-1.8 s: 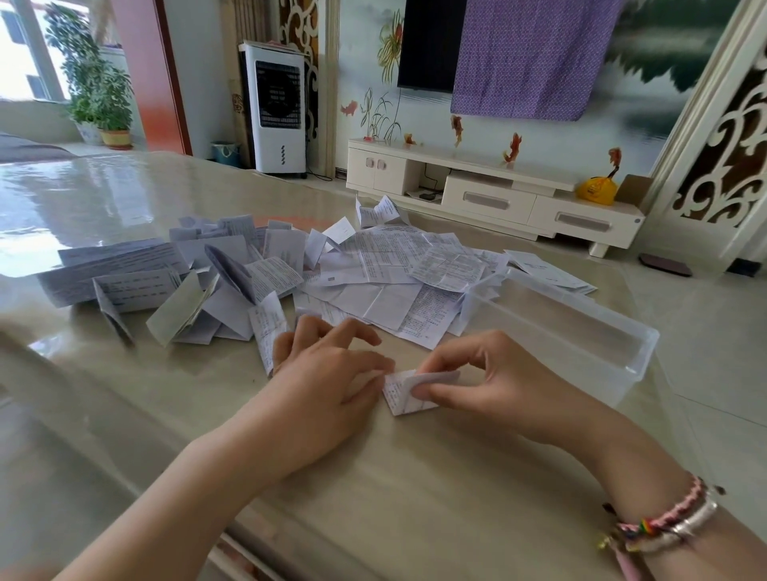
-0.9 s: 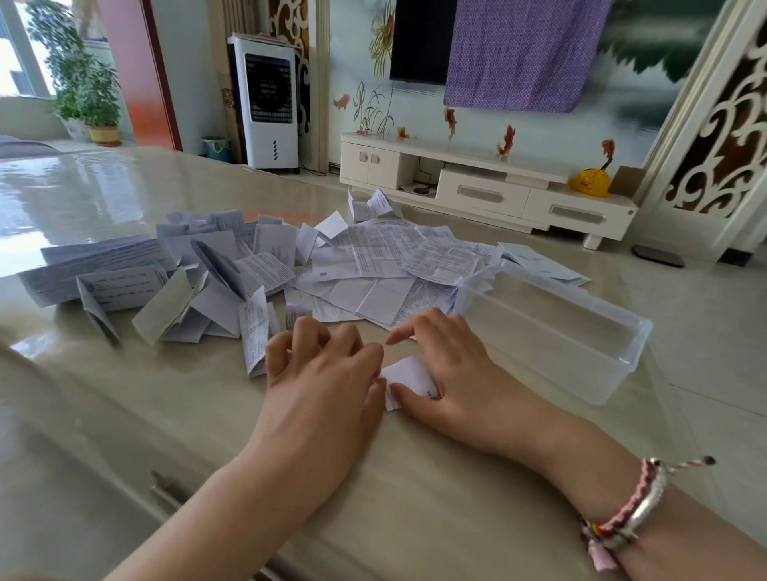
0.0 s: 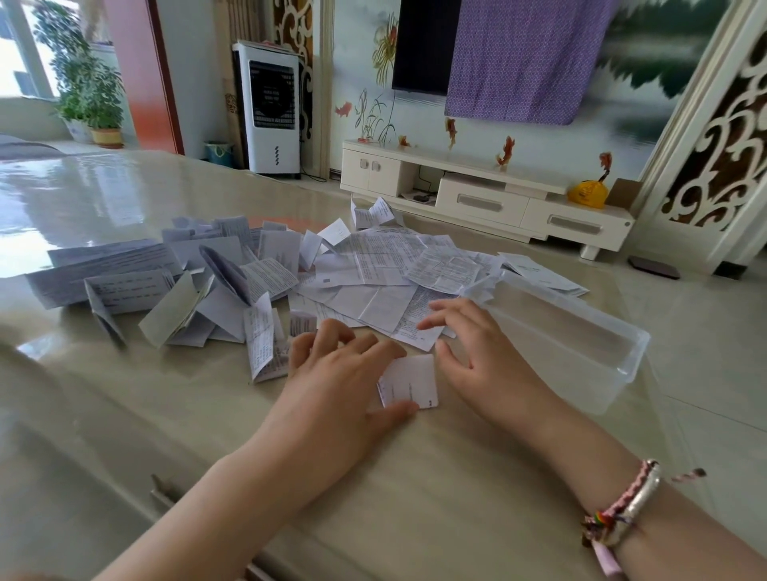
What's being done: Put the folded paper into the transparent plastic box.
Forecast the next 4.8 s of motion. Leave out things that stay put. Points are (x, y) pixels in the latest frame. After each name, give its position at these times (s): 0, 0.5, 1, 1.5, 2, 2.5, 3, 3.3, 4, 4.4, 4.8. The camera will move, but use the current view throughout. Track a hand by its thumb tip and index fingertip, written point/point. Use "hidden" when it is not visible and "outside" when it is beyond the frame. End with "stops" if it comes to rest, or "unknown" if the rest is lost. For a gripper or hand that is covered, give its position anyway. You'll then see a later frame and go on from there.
small white folded leaflet: (409, 382) (332, 338) (329, 327) (328, 324) stops
small densely printed leaflet: (443, 270) (443, 270) (416, 270) (396, 327) (419, 352) (415, 387) (414, 387) (414, 385) (419, 388) (421, 390) (414, 382)
left hand: (431, 396)/(413, 347) (348, 336)/(338, 285) (349, 342)/(349, 287) (365, 364)/(366, 359) (395, 351)/(375, 367) (405, 367)/(400, 357) (399, 402)/(389, 400) (409, 400)/(383, 404) (417, 412)/(400, 367) (409, 411)/(401, 371) (428, 403)/(399, 370)
right hand: (435, 338)/(415, 327) (436, 325)/(428, 326) (422, 314)/(414, 309) (437, 359)/(412, 362) (441, 328)/(436, 350) (430, 354)/(447, 364) (428, 348)/(450, 358) (424, 349)/(445, 343) (458, 387)/(459, 357) (420, 418)/(430, 378) (440, 405)/(421, 393)

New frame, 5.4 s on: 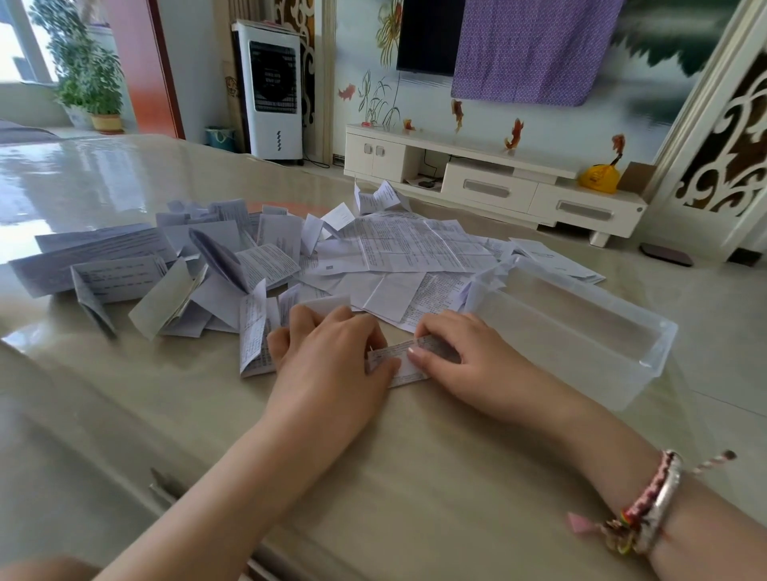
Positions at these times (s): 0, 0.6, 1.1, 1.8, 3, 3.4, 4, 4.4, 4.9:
small densely printed leaflet: (401, 363) (410, 364) (423, 362) (423, 365) (424, 365) (397, 380) (405, 383) stops
left hand: (403, 341)/(380, 344) (403, 348)/(394, 342) (384, 383)/(382, 374) (429, 357)/(394, 348) (375, 368)/(424, 366) (371, 360)/(389, 335) (412, 387)/(418, 363) (388, 365)/(420, 363) (417, 381)/(414, 362)
right hand: (405, 347)/(415, 353) (411, 336)/(432, 331) (463, 344)/(460, 315) (431, 374)/(414, 350) (430, 371)/(418, 348) (396, 379)/(414, 302) (419, 364)/(425, 303) (390, 389)/(407, 311) (427, 376)/(425, 322)

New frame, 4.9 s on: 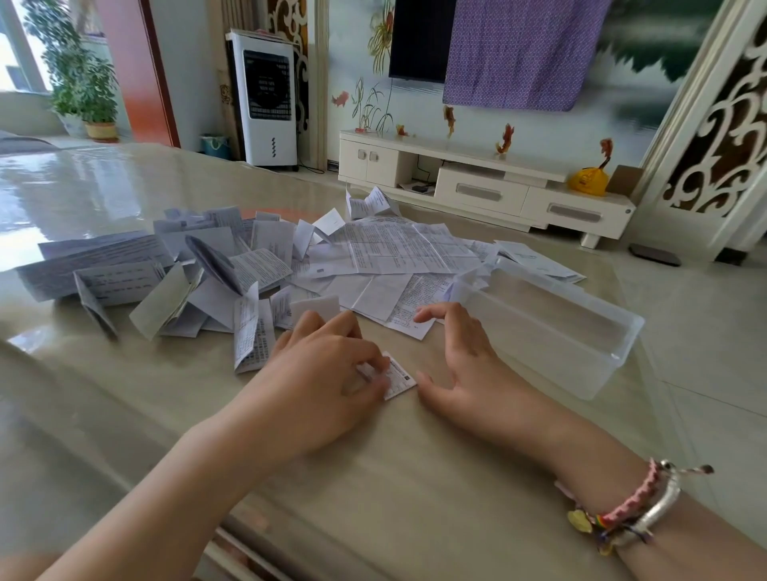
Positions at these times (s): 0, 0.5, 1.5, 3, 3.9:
small densely printed leaflet: (393, 376) (344, 339) hidden hidden hidden
large leaflet with bold Chinese title: (387, 248) (387, 248) (346, 254) (371, 301) (387, 323)
left hand: (400, 373)/(399, 357) (352, 332)/(357, 303) (323, 320)/(342, 309) (299, 300)/(299, 256) (359, 399)/(358, 343)
right hand: (411, 369)/(408, 319) (424, 336)/(414, 308) (368, 269)/(373, 251) (458, 326)/(450, 268) (480, 309)/(474, 321)

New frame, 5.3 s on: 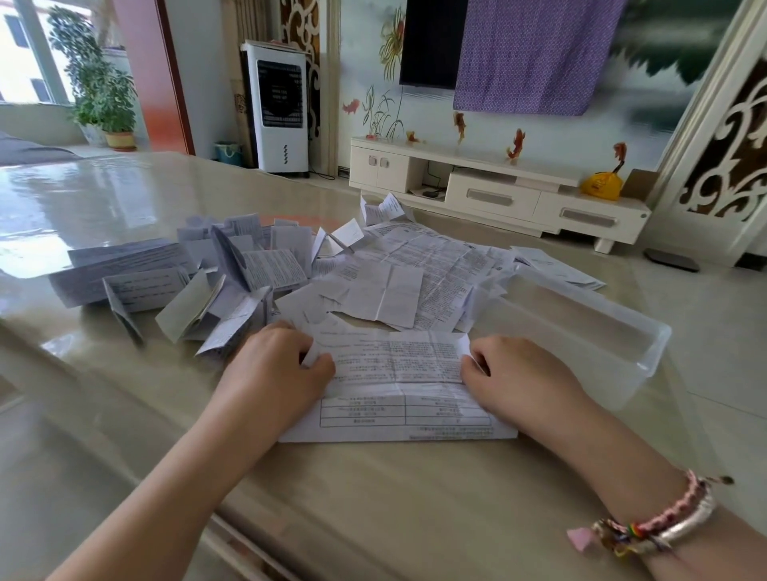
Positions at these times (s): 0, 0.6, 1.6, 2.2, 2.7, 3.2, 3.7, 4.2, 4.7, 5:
large leaflet with bold Chinese title: (393, 386) (397, 383) (403, 381) (386, 377) (403, 383) (396, 381) (398, 384) (394, 380) (393, 368) (397, 354)
left hand: (325, 348)/(299, 376) (332, 334)/(301, 370) (348, 341)/(361, 343) (399, 378)/(358, 352) (412, 413)/(357, 362) (420, 432)/(355, 348) (411, 442)/(382, 385) (412, 451)/(394, 372) (406, 412)/(387, 382) (362, 346)/(339, 373)
right hand: (466, 348)/(492, 373) (465, 336)/(492, 367) (466, 334)/(478, 349) (389, 381)/(404, 348) (465, 415)/(468, 394) (405, 435)/(400, 392) (411, 446)/(396, 395) (401, 436)/(392, 387) (421, 388)/(409, 387) (431, 339)/(447, 366)

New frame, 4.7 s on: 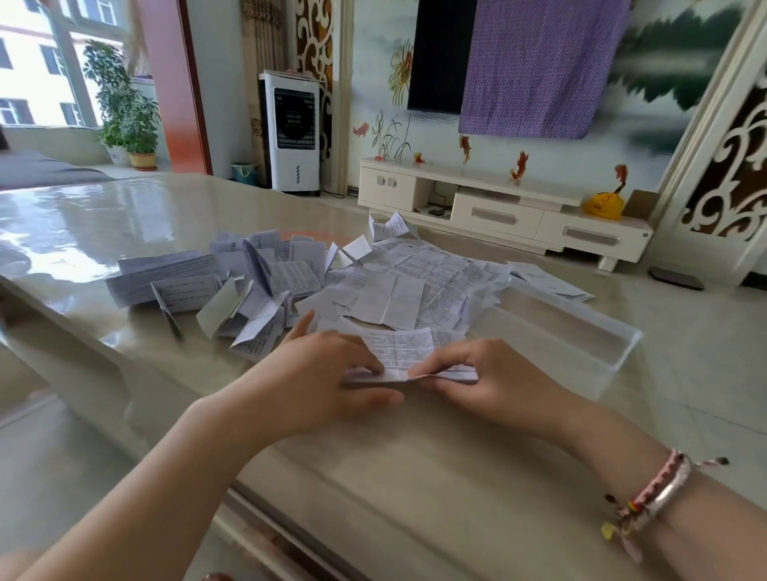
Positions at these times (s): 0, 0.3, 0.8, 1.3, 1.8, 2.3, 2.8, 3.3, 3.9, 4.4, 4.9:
large leaflet with bold Chinese title: (395, 359) (398, 348) (397, 339) (395, 347) (396, 349) (404, 350) (406, 350) (412, 341) (430, 344) (419, 352) (417, 355)
left hand: (405, 391)/(390, 374) (369, 342)/(349, 364) (357, 314)/(342, 329) (352, 321)/(324, 339) (354, 317)/(327, 331) (395, 338)/(378, 330) (398, 352)/(393, 321) (406, 366)/(412, 349) (417, 362)/(411, 367) (411, 363)/(403, 299) (415, 360)/(420, 335)
right hand: (419, 377)/(409, 377) (427, 334)/(443, 362) (437, 303)/(460, 346) (430, 324)/(462, 348) (434, 316)/(454, 335) (439, 323)/(448, 299) (423, 369)/(417, 341) (454, 341)/(439, 332) (435, 344)/(426, 341) (424, 342)/(457, 359) (424, 358)/(439, 346)

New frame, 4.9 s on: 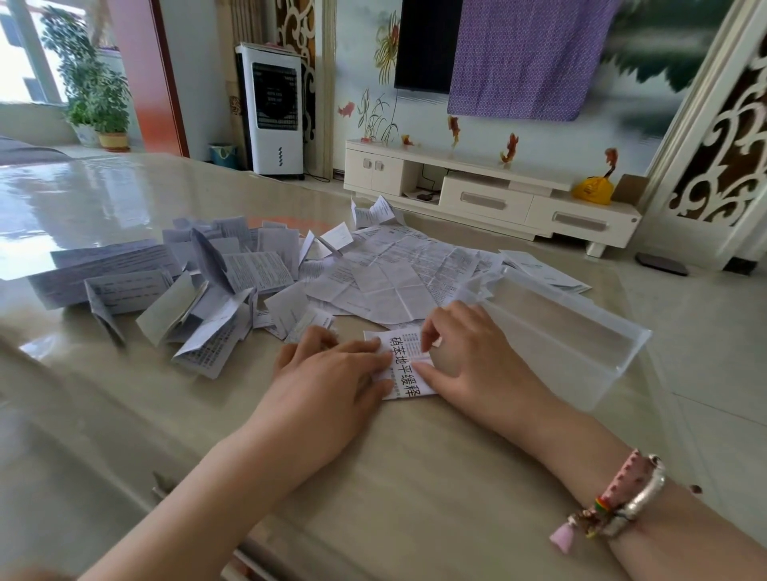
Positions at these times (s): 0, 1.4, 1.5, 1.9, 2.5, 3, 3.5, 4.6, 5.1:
large leaflet with bold Chinese title: (400, 363) (388, 370) (390, 370) (399, 373) (326, 351) (301, 328) (302, 315) stops
creased white paper slip: (397, 292) (397, 292) (397, 292) (397, 292) (397, 292) (393, 307) (390, 334) (399, 352) (395, 364)
left hand: (398, 368)/(404, 338) (386, 351)/(378, 341) (387, 353)/(377, 343) (386, 355)/(383, 335) (354, 353)/(345, 314) (315, 328)/(322, 305) (380, 358)/(380, 359) (380, 354)/(391, 344) (363, 351)/(380, 339)
right hand: (409, 364)/(426, 350) (389, 340)/(410, 331) (385, 355)/(400, 339) (432, 353)/(438, 342) (406, 333)/(401, 295) (393, 332)/(385, 313) (409, 358)/(409, 359) (392, 363)/(399, 329) (402, 381)/(403, 365)

